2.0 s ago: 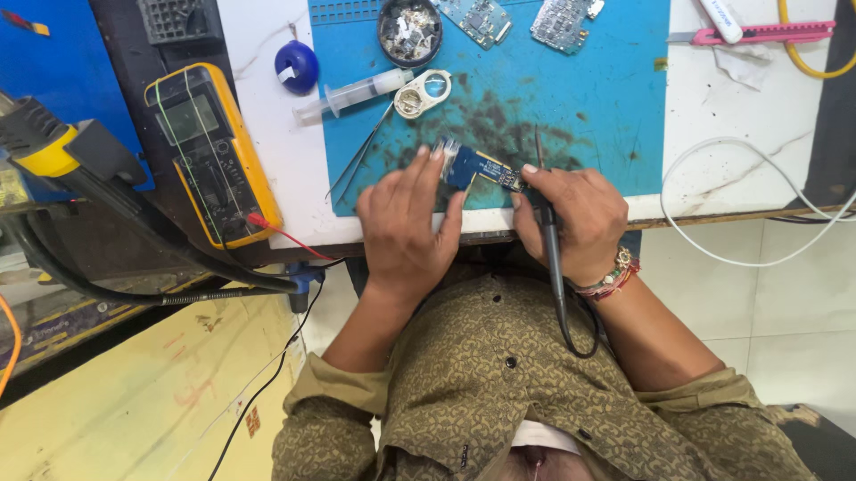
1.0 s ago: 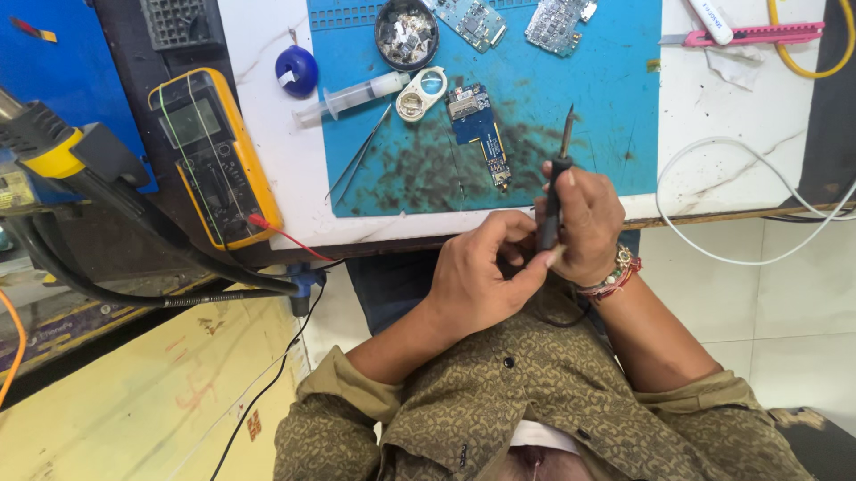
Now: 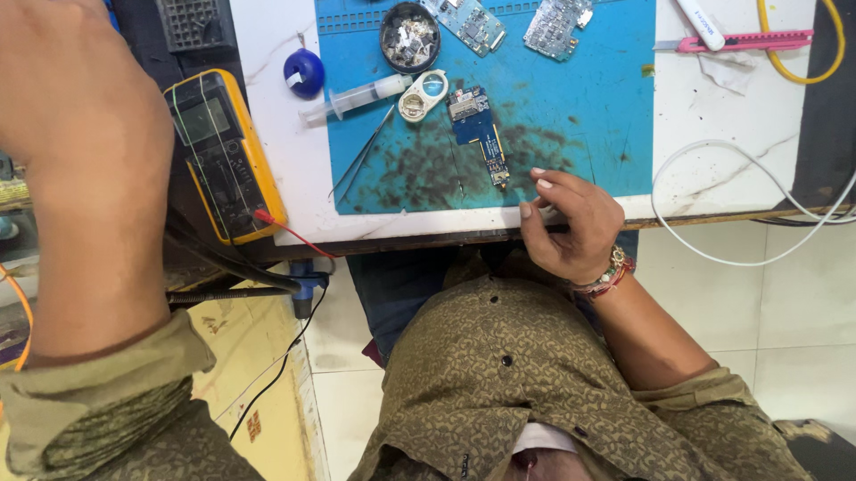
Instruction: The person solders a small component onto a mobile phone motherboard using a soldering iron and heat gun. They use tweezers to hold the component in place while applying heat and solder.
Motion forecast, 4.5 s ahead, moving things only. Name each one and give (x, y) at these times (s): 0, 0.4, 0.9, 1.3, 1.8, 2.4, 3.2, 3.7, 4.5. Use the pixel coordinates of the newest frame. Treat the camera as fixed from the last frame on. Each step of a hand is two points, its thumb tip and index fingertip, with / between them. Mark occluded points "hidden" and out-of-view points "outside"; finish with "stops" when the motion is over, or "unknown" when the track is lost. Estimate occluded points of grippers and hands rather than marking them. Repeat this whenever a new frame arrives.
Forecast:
black and yellow heat gun: (73, 151) (73, 151) (73, 151) (73, 151) (17, 239) (493, 175) (100, 299) (222, 240) (433, 69)
metal tweezers: (362, 154) (362, 154) (362, 154) (362, 154) (362, 154) (362, 154) (448, 191) (510, 217) (568, 160)
left hand: (74, 56)/(76, 34) (78, 3)/(86, 5) unknown
right hand: (528, 198)/(544, 183) (526, 199)/(539, 187) (526, 199)/(538, 187) (519, 198)/(530, 186) (528, 205)/(531, 201) (457, 229)/(431, 218) (348, 195)/(334, 175) (503, 216)/(493, 200) (541, 154)/(544, 138)

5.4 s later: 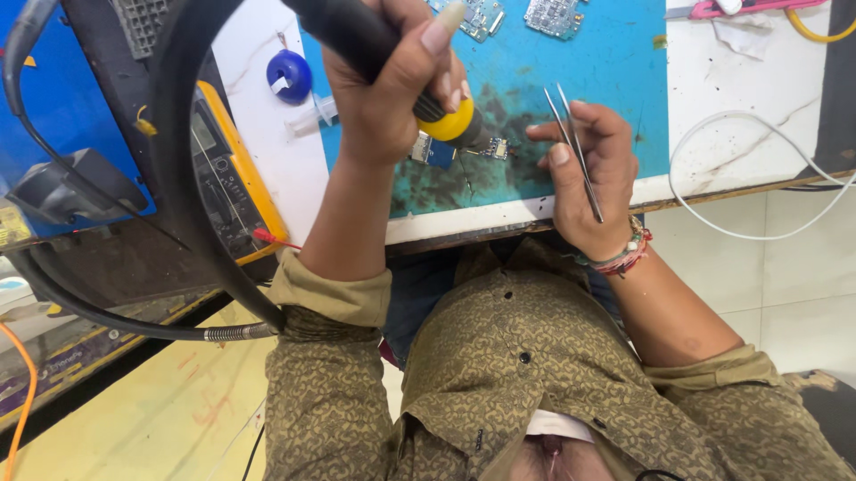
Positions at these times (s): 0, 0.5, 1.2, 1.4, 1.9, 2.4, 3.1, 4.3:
metal tweezers: (575, 152) (573, 153) (566, 168) stops
left hand: (432, 30)/(423, 47) (451, 36)/(437, 54) (438, 28)/(437, 47) (436, 27)/(435, 47) (432, 32)/(425, 50) (440, 30)/(433, 49) (445, 33)/(434, 49) (447, 27)/(438, 45)
right hand: (558, 144)/(568, 115) (543, 154)/(548, 133) (533, 167)/(534, 152) stops

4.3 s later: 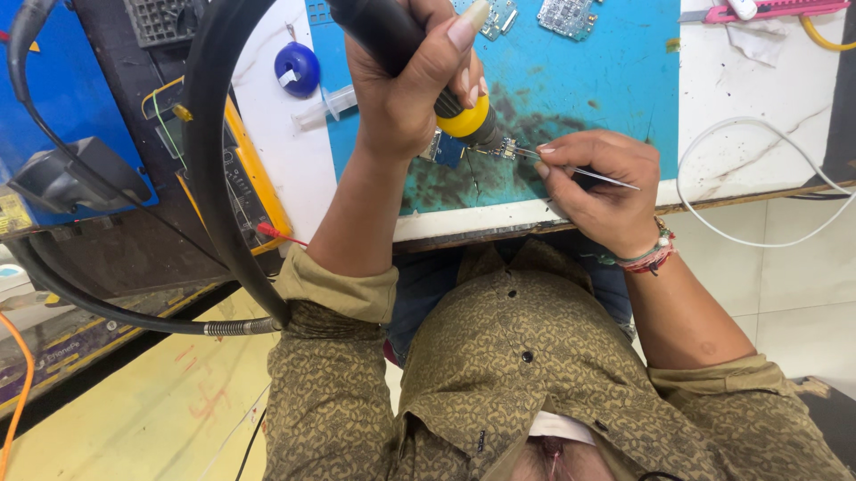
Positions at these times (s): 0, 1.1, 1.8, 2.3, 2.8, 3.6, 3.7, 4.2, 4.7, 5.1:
metal tweezers: (576, 168) (573, 171) (585, 156) (590, 158) (572, 174) stops
left hand: (461, 23)/(451, 41) (464, 24)/(453, 46) (463, 31)/(450, 49) (462, 30)/(450, 47) (461, 29)/(450, 47) (465, 34)/(452, 51) (466, 35)/(454, 53) (469, 38)/(457, 54) stops
right hand: (548, 164)/(548, 154) (544, 165)/(543, 153) (555, 152)/(564, 140) (554, 149)/(565, 139) (535, 162)/(553, 159) stops

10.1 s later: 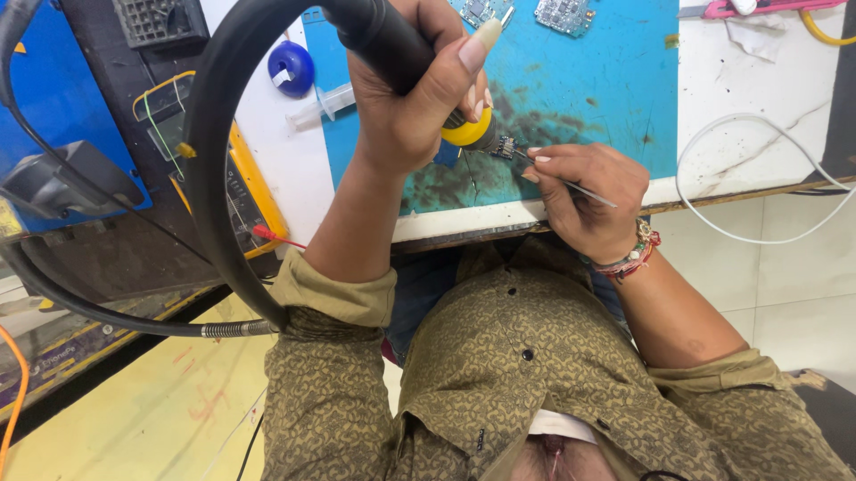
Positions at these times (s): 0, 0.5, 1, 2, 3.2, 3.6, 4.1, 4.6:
blue phone motherboard: (451, 152) (451, 152) (451, 152) (451, 152) (451, 152) (451, 152) (476, 146) (489, 141)
black and yellow heat gun: (463, 119) (462, 119) (450, 112) (333, 284) (31, 180) (43, 199) stops
metal tweezers: (566, 180) (566, 178) (598, 147) (609, 149) (599, 162) (597, 158) (591, 147) (591, 148)
left hand: (473, 44)/(454, 64) (474, 45)/(455, 64) (443, 34)/(432, 53) (218, 388)/(254, 317) (77, 273)/(126, 238) (413, 203)/(386, 194) (446, 148)/(441, 113) (464, 165)/(451, 131)
right hand: (530, 165)/(544, 164) (531, 162)/(545, 162) (565, 142)/(578, 137) (585, 151)/(606, 137) (570, 163)/(588, 150) (572, 157)/(584, 142) (566, 145)/(574, 135) (564, 143)/(573, 133)

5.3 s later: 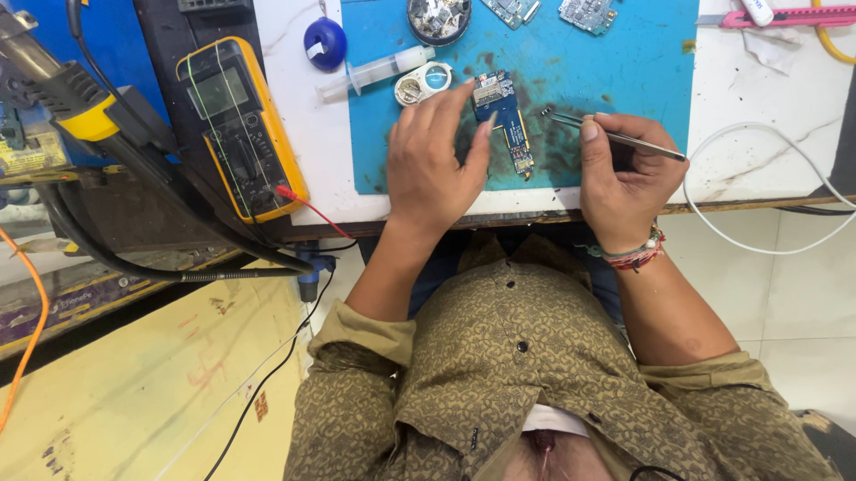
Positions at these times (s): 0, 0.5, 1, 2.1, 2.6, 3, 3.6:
blue phone motherboard: (503, 118) (511, 107) (515, 106) stops
metal tweezers: (617, 136) (615, 137) (612, 144) (636, 86) (640, 94) stops
left hand: (488, 127)/(472, 81) (482, 101)/(485, 42) (535, 167)/(507, 112) (459, 165)/(454, 128) (450, 175)/(452, 151) (452, 176)/(457, 155) (454, 173)/(459, 153)
right hand: (590, 127)/(601, 121) (587, 129)/(599, 121) (589, 132)/(598, 120) (611, 133)/(645, 95) (642, 121)/(675, 93) (640, 120)/(666, 93) (646, 123)/(668, 100)

